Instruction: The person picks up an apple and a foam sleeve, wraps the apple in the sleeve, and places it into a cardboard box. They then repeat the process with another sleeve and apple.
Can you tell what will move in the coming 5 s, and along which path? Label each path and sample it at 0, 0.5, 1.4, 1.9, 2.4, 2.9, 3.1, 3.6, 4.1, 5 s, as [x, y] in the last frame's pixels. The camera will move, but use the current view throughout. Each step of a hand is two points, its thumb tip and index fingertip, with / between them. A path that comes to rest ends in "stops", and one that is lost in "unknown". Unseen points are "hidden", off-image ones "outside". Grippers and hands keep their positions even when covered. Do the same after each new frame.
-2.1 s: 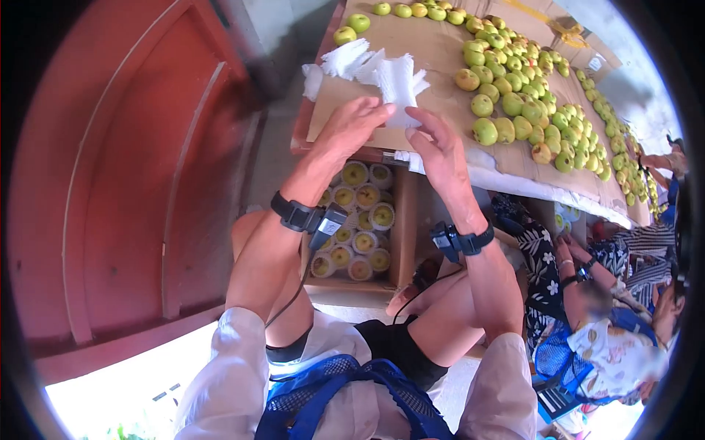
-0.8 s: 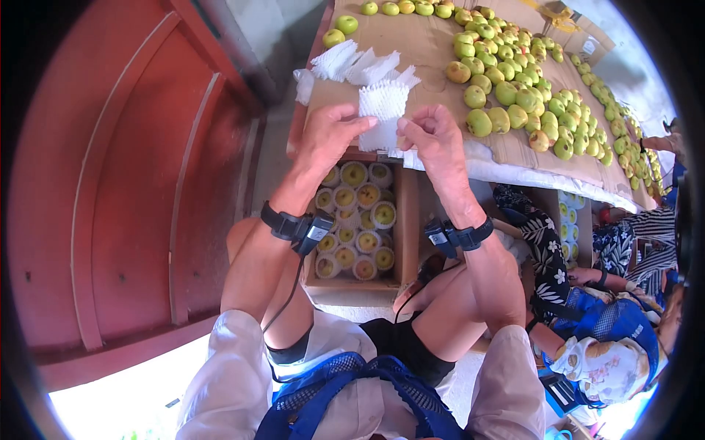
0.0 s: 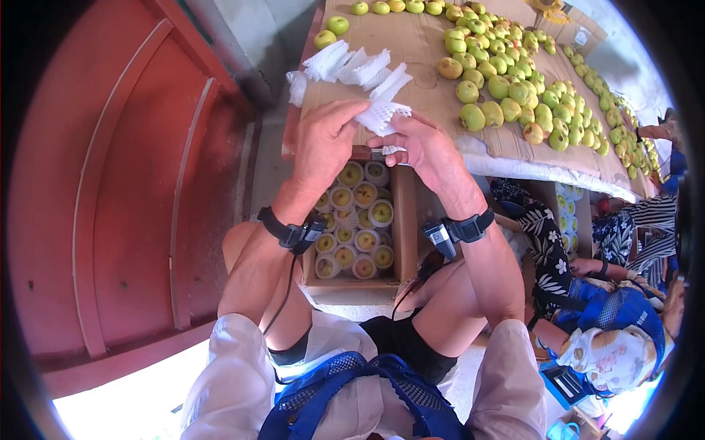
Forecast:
white foam net sleeve: [381, 117] [395, 111] [376, 117] [374, 117] [389, 113] [389, 112] [385, 115] [385, 112] [389, 115] [365, 108]
left hand: [351, 122]/[366, 103] [386, 139]/[379, 88] [359, 109]/[370, 104] [354, 105]/[371, 101] [366, 115]/[374, 113] [359, 104]/[372, 104] [357, 103]/[373, 102] [363, 116]/[378, 90] [360, 113]/[359, 101] [344, 109]/[350, 109]
right hand: [396, 117]/[380, 116] [397, 121]/[398, 100] [395, 115]/[386, 112] [397, 110]/[382, 113] [418, 101]/[403, 100] [420, 99]/[403, 97] [415, 101]/[394, 100] [419, 97]/[398, 93] [411, 103]/[404, 100] [425, 97]/[407, 101]

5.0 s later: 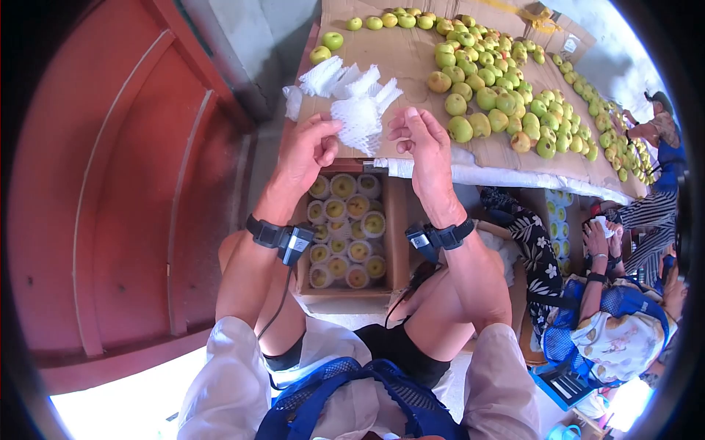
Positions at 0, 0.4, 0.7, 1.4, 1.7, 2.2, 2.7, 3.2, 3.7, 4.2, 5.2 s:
white foam net sleeve: [357, 123] [366, 135] [373, 140] [373, 130] [364, 122] [373, 127] [384, 120] [362, 132] [381, 138] [384, 146] [350, 119]
left hand: [337, 124]/[343, 124] [341, 132]/[355, 125] [340, 134]/[358, 126] [353, 126]/[365, 127] [357, 124]/[362, 119] [370, 141]/[372, 129] [353, 125]/[353, 107] [349, 132]/[343, 117] [345, 113]/[368, 116] [359, 130]/[376, 130] [322, 110]/[334, 97]
right hand: [412, 111]/[396, 116] [392, 123]/[373, 118] [399, 125]/[382, 114] [407, 117]/[396, 110] [405, 117]/[395, 118] [385, 127]/[386, 126] [409, 118]/[409, 118] [387, 126]/[384, 125] [405, 124]/[386, 118] [404, 127]/[390, 121] [453, 133]/[465, 116]

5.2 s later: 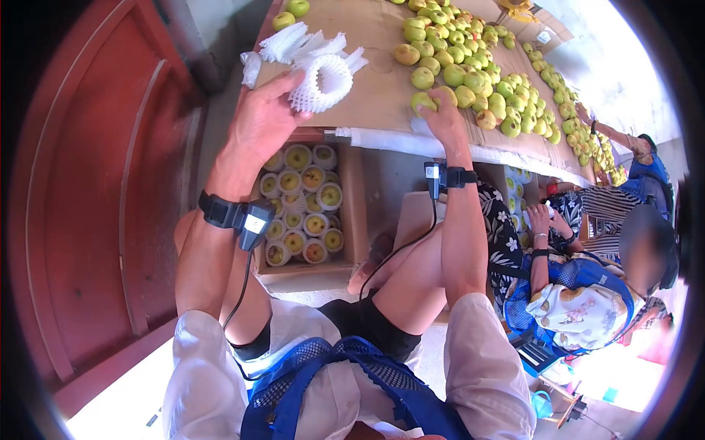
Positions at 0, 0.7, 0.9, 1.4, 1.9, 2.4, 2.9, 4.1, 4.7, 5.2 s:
white foam net sleeve: [322, 85] [310, 69] [309, 67] [298, 61] [293, 58] [300, 61] [322, 74] [359, 103] stops
yellow-green apple: [423, 103] [388, 103] [361, 104] [360, 87] [363, 96] [352, 105] stops
left hand: [293, 74]/[306, 61] [280, 64]/[294, 52] [279, 62]/[293, 50] [268, 58]/[285, 46] [262, 56]/[280, 43] [270, 59]/[287, 44] [290, 65]/[305, 55] [337, 88]/[349, 88] [339, 85]/[348, 85] [336, 85]/[338, 90]
right hand: [420, 106]/[434, 91] [381, 115]/[394, 93] [359, 117]/[367, 92] [370, 87]/[360, 87] [360, 103]/[370, 91] [348, 120]/[362, 94] [374, 89]/[376, 82] [381, 88]/[367, 86] [379, 81]/[370, 83] [369, 84]/[368, 89]

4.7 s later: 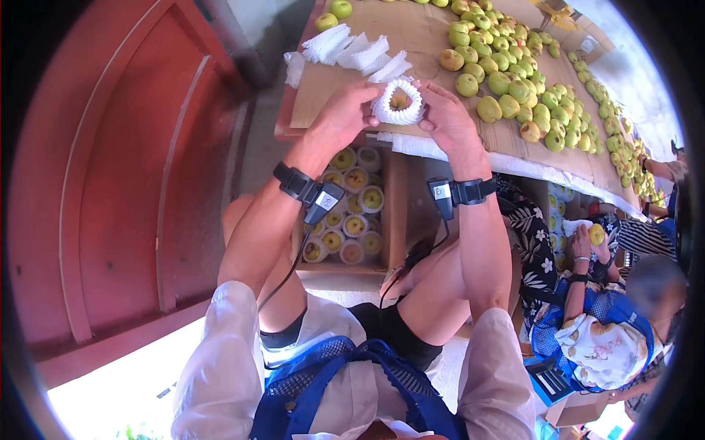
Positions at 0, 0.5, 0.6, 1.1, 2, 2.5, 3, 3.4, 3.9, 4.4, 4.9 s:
white foam net sleeve: [398, 102] [397, 105] [396, 105] [395, 110] [395, 108] [394, 98] [405, 100] [402, 99] [411, 103] [406, 99] [418, 99]
yellow-green apple: [399, 101] [399, 101] [399, 101] [396, 106] [394, 101] [393, 90] [405, 91] [402, 92] [413, 100] [408, 94] [420, 96]
left hand: [380, 87]/[389, 88] [377, 88]/[380, 93] [377, 89]/[379, 94] [374, 94]/[371, 98] [367, 89]/[371, 94] [363, 83]/[373, 86] [372, 80]/[382, 88] [395, 86]/[394, 90] [404, 100]/[412, 97] [407, 98]/[410, 87] [409, 99]/[417, 92]
right hand: [419, 85]/[411, 87] [411, 88]/[410, 93] [411, 89]/[412, 92] [411, 90]/[413, 94] [416, 81]/[415, 86] [423, 72]/[417, 72] [434, 70]/[427, 69] [434, 72]/[425, 73] [447, 72]/[439, 72] [456, 76]/[442, 74] [464, 76]/[452, 73]

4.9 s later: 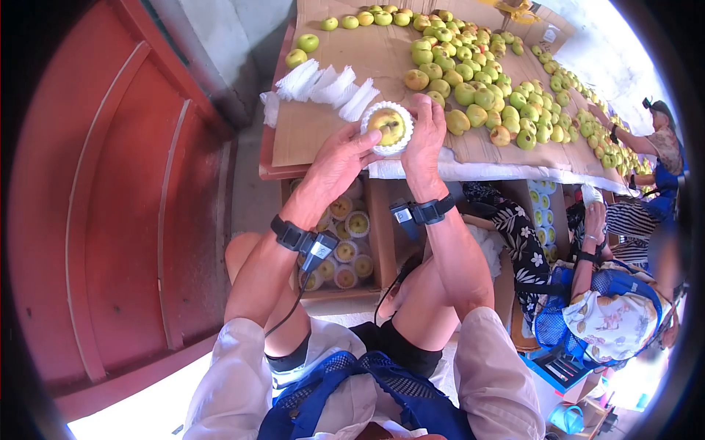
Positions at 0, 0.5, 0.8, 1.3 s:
white foam net sleeve: [387, 128] [376, 128] [360, 134] [336, 169]
yellow-green apple: [387, 126] [376, 126] [361, 133] [342, 167]
left hand: [377, 132]/[384, 122] [366, 129]/[370, 118] [355, 135]/[353, 122] [335, 166]/[330, 150]
right hand: [426, 99]/[416, 98] [407, 99]/[397, 102] [376, 120]/[380, 107] [329, 193]/[333, 141]

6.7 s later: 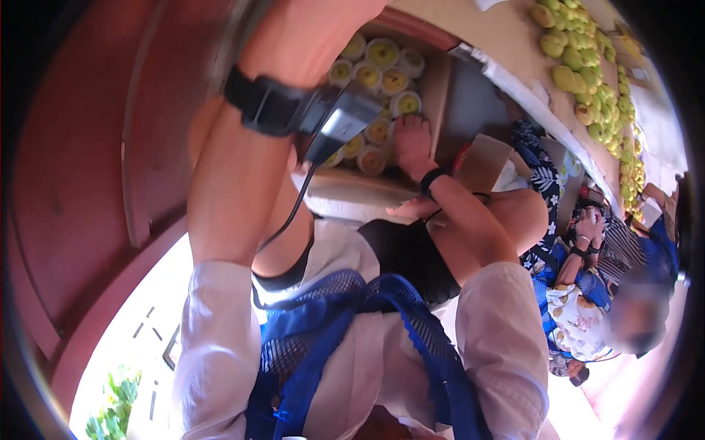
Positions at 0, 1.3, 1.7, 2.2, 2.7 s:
white foam net sleeve: [398, 133] [419, 164] stops
white foam net sleeve: hidden outside [513, 1] [534, 16] [523, 17]
left hand: outside outside outside [534, 6]/[501, 13] [508, 2]/[506, 4]
right hand: [402, 134]/[401, 125] [509, 27]/[508, 9] [504, 16]/[502, 8] [534, 47]/[532, 36] [524, 63]/[522, 49]

